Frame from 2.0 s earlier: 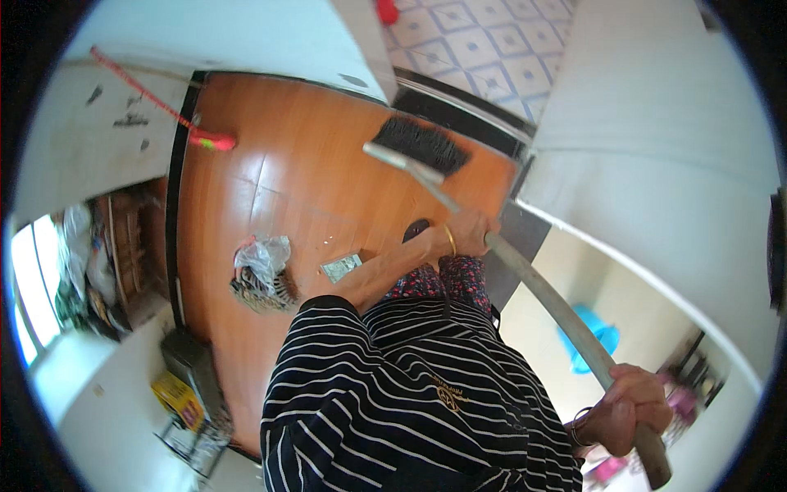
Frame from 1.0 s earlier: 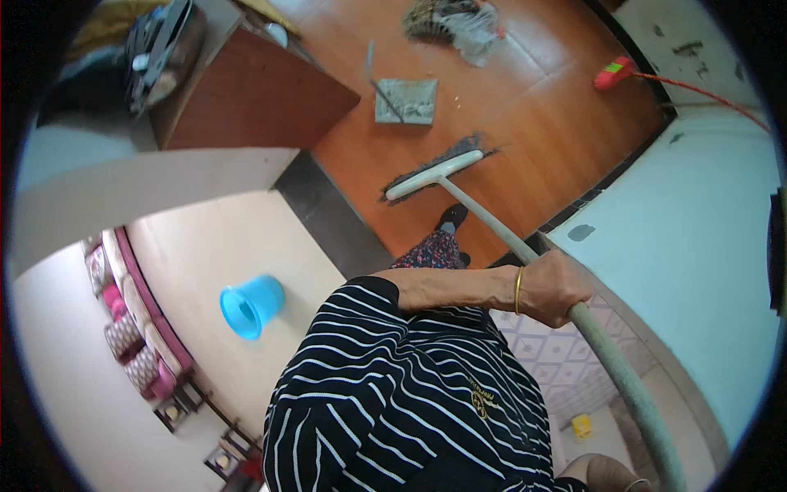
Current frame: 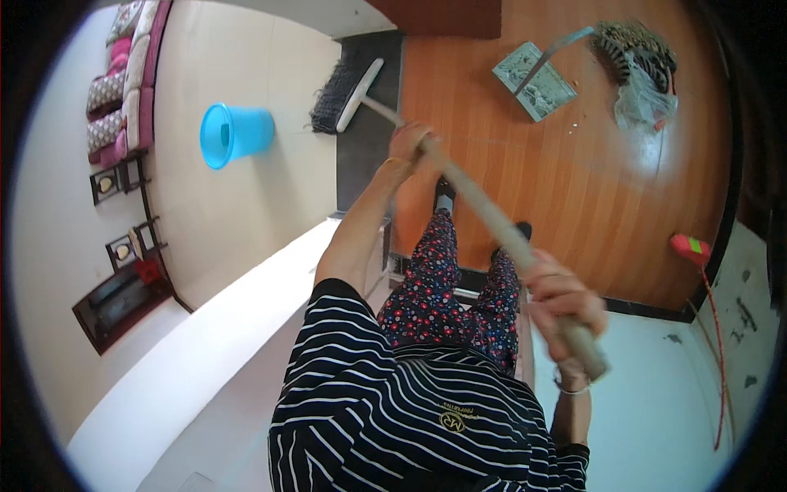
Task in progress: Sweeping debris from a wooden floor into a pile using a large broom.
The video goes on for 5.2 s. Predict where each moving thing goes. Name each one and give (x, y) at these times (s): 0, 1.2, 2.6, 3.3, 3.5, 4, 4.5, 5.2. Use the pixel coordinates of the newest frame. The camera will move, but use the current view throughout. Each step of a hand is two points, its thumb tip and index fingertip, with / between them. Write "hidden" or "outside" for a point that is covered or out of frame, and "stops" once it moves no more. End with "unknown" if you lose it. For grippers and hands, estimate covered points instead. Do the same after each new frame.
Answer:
large broom with wooden handle: (438, 157) (332, 102) (481, 113) (405, 171) (511, 134) (734, 145) (764, 178) (759, 144)
gray long-handled dustpan: (535, 81) (535, 81) (535, 81) (535, 81) (535, 81) (535, 81) (550, 74) (575, 18)
left hand: (438, 139)/(430, 135) (381, 104)/(377, 110) (504, 114)/(498, 110) (436, 164)/(430, 167) (514, 139)/(506, 141) (572, 75)/(548, 52) outside outside
right hand: (523, 305)/(544, 307) outside unknown

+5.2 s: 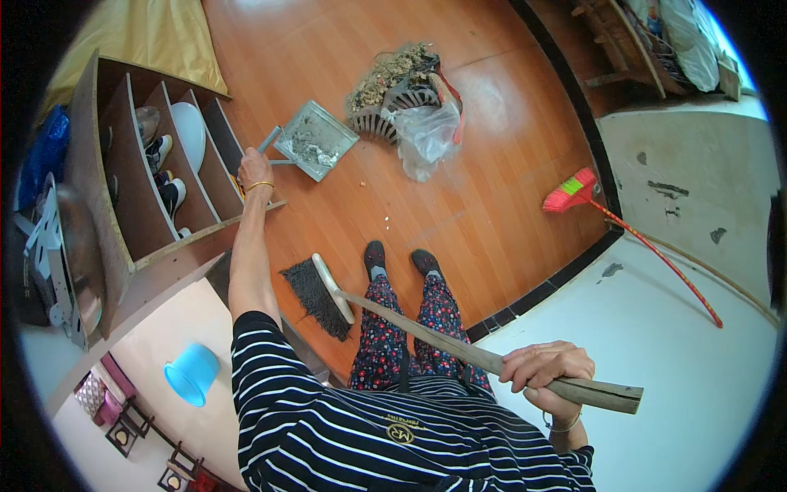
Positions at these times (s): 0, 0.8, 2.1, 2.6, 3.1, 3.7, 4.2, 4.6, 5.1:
large broom with wooden handle: (401, 321) (410, 330) (572, 281) (621, 242) (629, 228) (553, 202) (580, 240) (591, 272) (532, 290)
clear plastic bag: (425, 138) (425, 138) (425, 138) (425, 138) (425, 138) (425, 138) (450, 188) (459, 210) (447, 220)
dark slatted plastic piece: (374, 125) (374, 125) (374, 125) (374, 125) (374, 125) (374, 125) (423, 161) (372, 148) (372, 148)
worn sandal with red strap: (445, 90) (445, 90) (445, 90) (445, 90) (445, 90) (464, 113) (480, 134) stops
left hand: (261, 152)/(254, 156) (281, 148)/(263, 138) (547, 272)/(542, 267) (653, 287)/(652, 282) (655, 280)/(654, 273) (519, 182)/(525, 177) (556, 227)/(561, 224) (604, 315)/(607, 310) (517, 279)/(520, 277)
right hand: (524, 386)/(536, 387) (500, 381)/(518, 376) (738, 371)/(734, 376) unknown

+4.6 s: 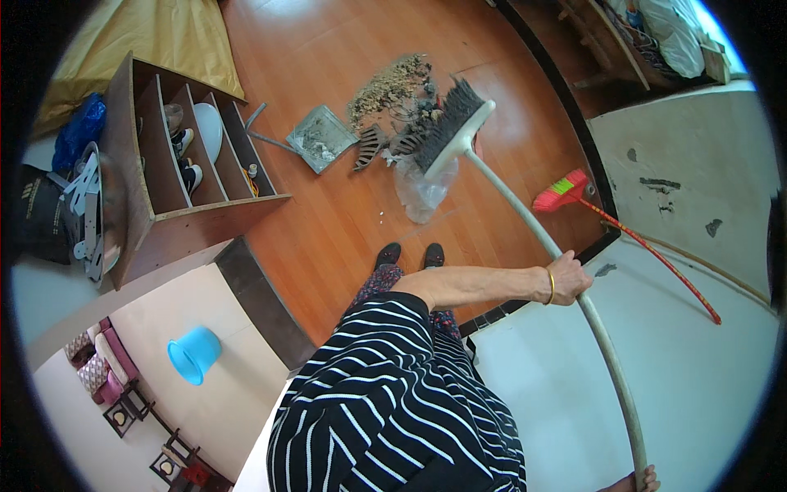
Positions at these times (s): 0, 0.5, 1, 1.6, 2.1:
large broom with wooden handle: (548, 245) (491, 263) (500, 287) (511, 380) (540, 367)
clear plastic bag: (422, 189) (411, 198) (380, 179) (416, 179) (416, 179)
left hand: (569, 292)/(572, 287) (486, 260)/(490, 259) (516, 333)/(520, 333) (517, 409)/(520, 412) (540, 388)/(545, 389)
right hand: (653, 491)/(648, 489) (556, 431)/(558, 432) outside outside unknown

